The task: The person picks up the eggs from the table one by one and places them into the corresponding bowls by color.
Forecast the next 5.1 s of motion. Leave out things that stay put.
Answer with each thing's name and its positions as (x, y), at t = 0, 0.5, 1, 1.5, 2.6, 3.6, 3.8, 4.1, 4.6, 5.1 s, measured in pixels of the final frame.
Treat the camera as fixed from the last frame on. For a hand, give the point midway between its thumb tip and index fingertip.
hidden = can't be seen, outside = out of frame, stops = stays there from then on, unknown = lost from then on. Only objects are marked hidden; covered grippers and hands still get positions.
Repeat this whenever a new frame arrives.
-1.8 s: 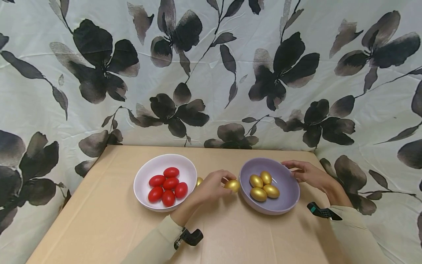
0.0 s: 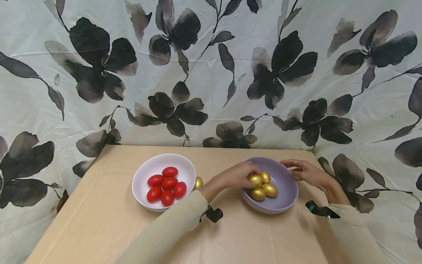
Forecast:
golden egg: (198, 184) (198, 184) (198, 184) (198, 184) (198, 184) (208, 187) (210, 187) (213, 188) (216, 190) (220, 188)
left hand: (257, 182) (259, 185) (259, 187) (255, 181) (224, 180) (217, 185) (216, 186) (215, 189) (218, 191) (222, 190)

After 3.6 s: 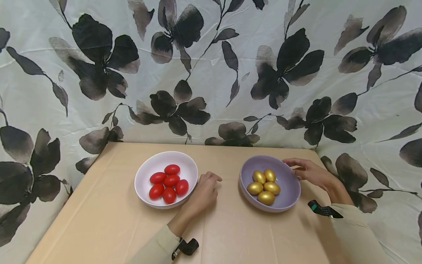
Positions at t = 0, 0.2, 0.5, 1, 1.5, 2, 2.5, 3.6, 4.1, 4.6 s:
golden egg: (209, 187) (211, 187) (214, 188) (217, 191) (221, 189) (227, 181) (233, 174) (252, 172) (255, 176) (257, 177)
left hand: (218, 186) (217, 187) (216, 190) (219, 192) (223, 191) (229, 182) (236, 174) (255, 174) (257, 177) (259, 179)

